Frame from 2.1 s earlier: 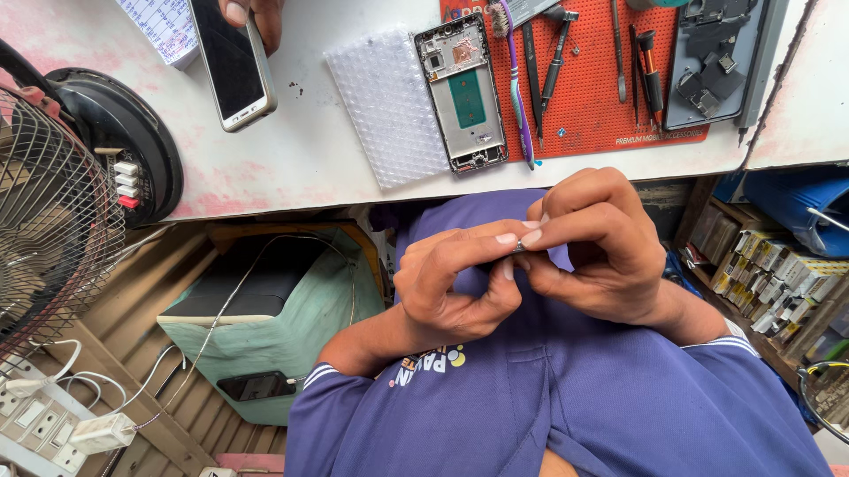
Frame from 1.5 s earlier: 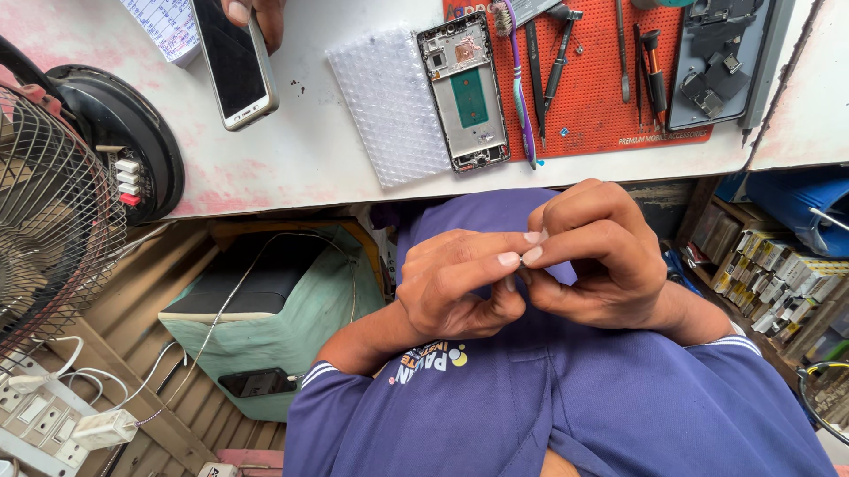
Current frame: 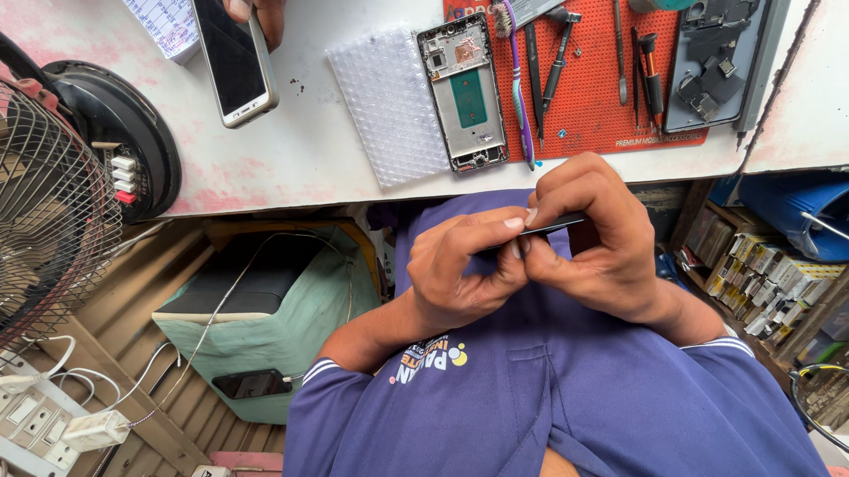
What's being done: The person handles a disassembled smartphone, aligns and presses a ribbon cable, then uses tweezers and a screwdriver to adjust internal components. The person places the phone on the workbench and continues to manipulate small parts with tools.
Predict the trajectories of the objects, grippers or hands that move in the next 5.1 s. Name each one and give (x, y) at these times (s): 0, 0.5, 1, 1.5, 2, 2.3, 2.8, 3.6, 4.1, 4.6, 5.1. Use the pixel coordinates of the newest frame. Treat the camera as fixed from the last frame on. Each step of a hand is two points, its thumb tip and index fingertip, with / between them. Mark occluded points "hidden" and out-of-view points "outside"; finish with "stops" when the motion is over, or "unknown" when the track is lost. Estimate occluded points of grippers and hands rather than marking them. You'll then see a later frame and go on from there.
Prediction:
opened smartphone with orange ribbon cable: (535, 235) (523, 221) (533, 219) (541, 231) (545, 263) (548, 267) (545, 268) (533, 258) (522, 225) (538, 215) (544, 220)
left hand: (521, 231)/(512, 218) (514, 219)/(504, 199) (512, 231)/(512, 206) (522, 246)/(519, 216) (525, 267)/(521, 232) (520, 269)/(528, 242) (523, 270)/(526, 240) (509, 247)/(517, 206) (486, 229)/(492, 146) (514, 213)/(500, 125) (523, 212)/(502, 126)
right hand: (523, 237)/(539, 216) (520, 226)/(536, 198) (521, 225)/(538, 200) (533, 242)/(548, 214) (546, 260)/(557, 226) (546, 265)/(563, 236) (546, 267)/(562, 238) (536, 235)/(554, 200) (565, 187)/(574, 128) (641, 163)/(645, 128) (793, 80)/(801, 67)

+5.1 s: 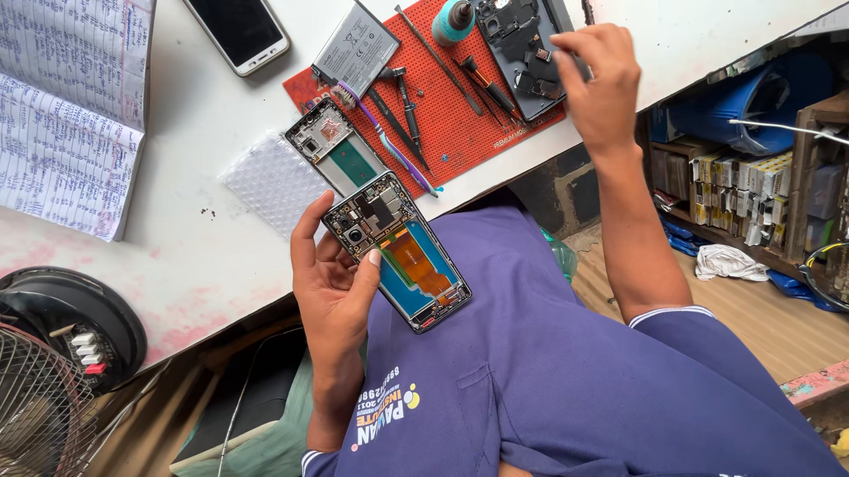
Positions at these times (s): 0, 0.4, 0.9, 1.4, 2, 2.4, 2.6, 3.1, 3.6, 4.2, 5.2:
opened smartphone with orange ribbon cable: (398, 252) (395, 256) (378, 262) (365, 281) (327, 303) (332, 294) (337, 291) (339, 292) (345, 293) (347, 292) (363, 286)
left hand: (377, 253)/(326, 195) (379, 261)/(332, 200) (354, 271)/(316, 202) (338, 281)/(311, 215) (311, 306)/(272, 250) (314, 298)/(271, 239) (319, 297)/(276, 238) (326, 297)/(283, 237) (329, 298)/(282, 239) (328, 293)/(285, 242) (368, 292)/(303, 238)
right hand: (563, 56)/(559, 46) (523, 57)/(518, 47) (503, 76)/(496, 66) (357, 272)/(332, 268) (336, 275)/(321, 270) (339, 286)/(318, 278) (344, 284)/(326, 276) (338, 276)/(326, 206) (340, 280)/(321, 221) (342, 279)/(325, 223) (379, 272)/(349, 200)

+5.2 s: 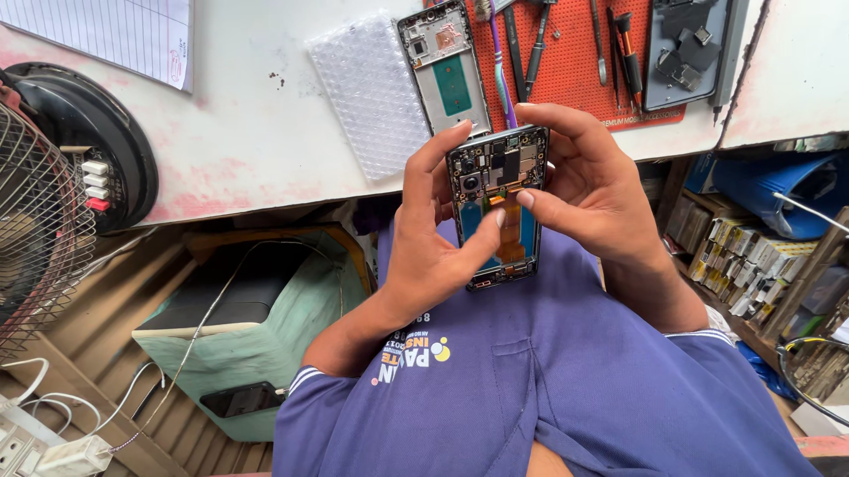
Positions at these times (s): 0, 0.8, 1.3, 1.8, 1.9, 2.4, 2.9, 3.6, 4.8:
opened smartphone with orange ribbon cable: (499, 208) (517, 214) (527, 246) (525, 253) (525, 253) (521, 252) (523, 245) (523, 241) (523, 239)
left hand: (495, 217)/(460, 127) (510, 205)/(489, 151) (519, 245)/(496, 190) (520, 249)/(498, 196) (521, 248)/(498, 197) (516, 246)/(496, 198) (517, 242)/(493, 189) (519, 233)/(496, 186) (514, 237)/(493, 178)
right hand: (522, 199)/(524, 105) (533, 200)/(551, 128) (546, 233)/(561, 162) (544, 236)/(560, 177) (543, 234)/(560, 178) (538, 236)/(558, 179) (542, 229)/(558, 166) (538, 224)/(559, 164) (530, 231)/(558, 162)

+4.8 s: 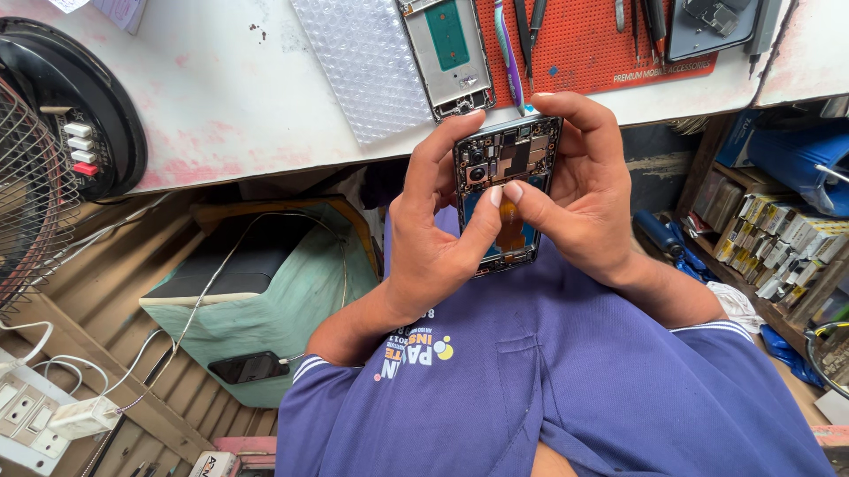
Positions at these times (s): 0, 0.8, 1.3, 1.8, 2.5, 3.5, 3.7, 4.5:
opened smartphone with orange ribbon cable: (504, 196) (506, 191) (507, 194) (501, 185) (513, 181) (507, 184) (506, 192) (510, 193)
left hand: (494, 194)/(466, 122) (496, 189)/(467, 121) (499, 186)/(470, 122) (499, 193)/(452, 96) (511, 204)/(440, 94) (481, 168)/(458, 110) (453, 149)/(459, 112) (460, 145)/(475, 110)
right hand: (514, 188)/(547, 106) (509, 181)/(549, 109) (506, 182)/(548, 112) (529, 186)/(554, 79) (528, 165)/(565, 80) (529, 166)/(555, 79) (528, 164)/(540, 110) (548, 178)/(505, 141)

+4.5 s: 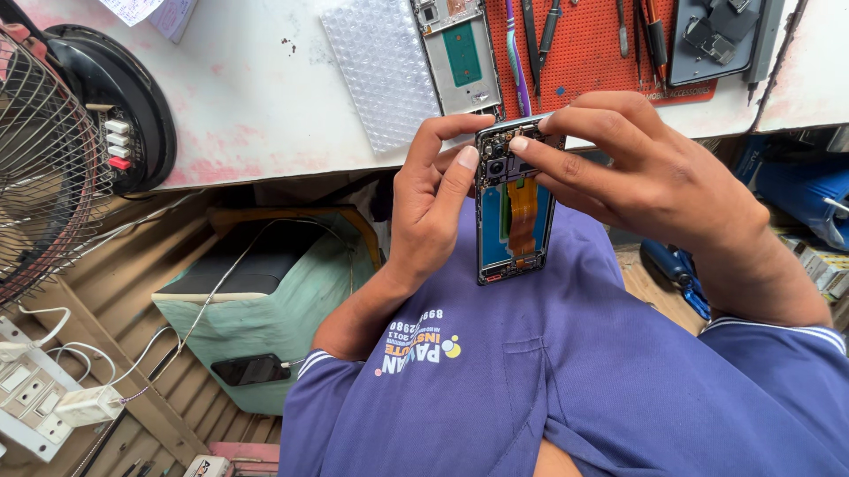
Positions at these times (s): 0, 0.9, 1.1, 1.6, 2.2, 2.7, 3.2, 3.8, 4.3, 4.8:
opened smartphone with orange ribbon cable: (515, 200) (522, 207) (520, 206) (511, 196) (478, 148) (407, 99) (382, 84) (383, 76) stops
black plastic speaker module: (710, 41) (710, 41) (710, 41) (710, 41) (710, 41) (710, 41) (710, 41) (710, 41) (710, 41) (726, 30)
left hand: (470, 154)/(486, 122) (489, 170)/(489, 142) (486, 167)/(486, 139) (516, 159)/(488, 121) (462, 114)/(431, 65) (361, 47)/(327, 8) (342, 31)/outside (373, 25)/outside (303, 56)/(283, 40) (304, 33)/(290, 20)
right hand: (550, 188)/(511, 150) (559, 183)/(542, 158) (568, 159)/(566, 110) (560, 148)/(559, 106) (498, 98)/(496, 47) (395, 24)/outside (527, 35)/(526, 17) (811, 11)/outside outside (766, 15)/outside

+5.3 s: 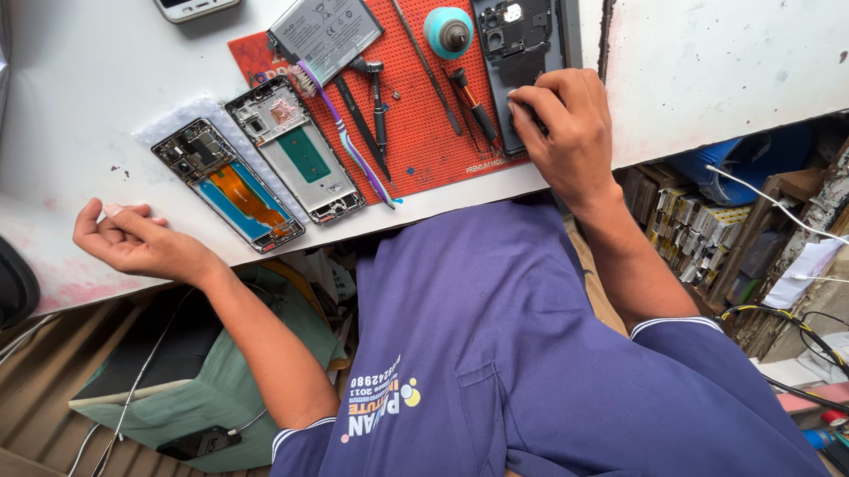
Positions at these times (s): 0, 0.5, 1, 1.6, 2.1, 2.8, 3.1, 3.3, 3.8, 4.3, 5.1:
black plastic speaker module: hidden hidden hidden (462, 216) (492, 200) (528, 180) (540, 174) (547, 158) (572, 142) stops
left hand: (95, 203)/(79, 192) (79, 220)/(69, 208) (69, 248)/(60, 236) (312, 283)/(303, 284) (377, 253)/(367, 253) (365, 236)/(360, 237) (396, 229)/(392, 230) (402, 228)/(398, 229) (448, 197)/(442, 192) (523, 129)/(519, 121) (524, 119)/(525, 108)
right hand: (517, 105)/(520, 96) (495, 112)/(500, 112) (481, 135)/(489, 135) (341, 249)/(334, 252) (492, 153)/(502, 154) (543, 167)/(555, 149) (542, 158)/(551, 148) (562, 137)/(567, 139) (576, 122)/(578, 123) (577, 138)/(579, 137) (554, 130)/(567, 110)

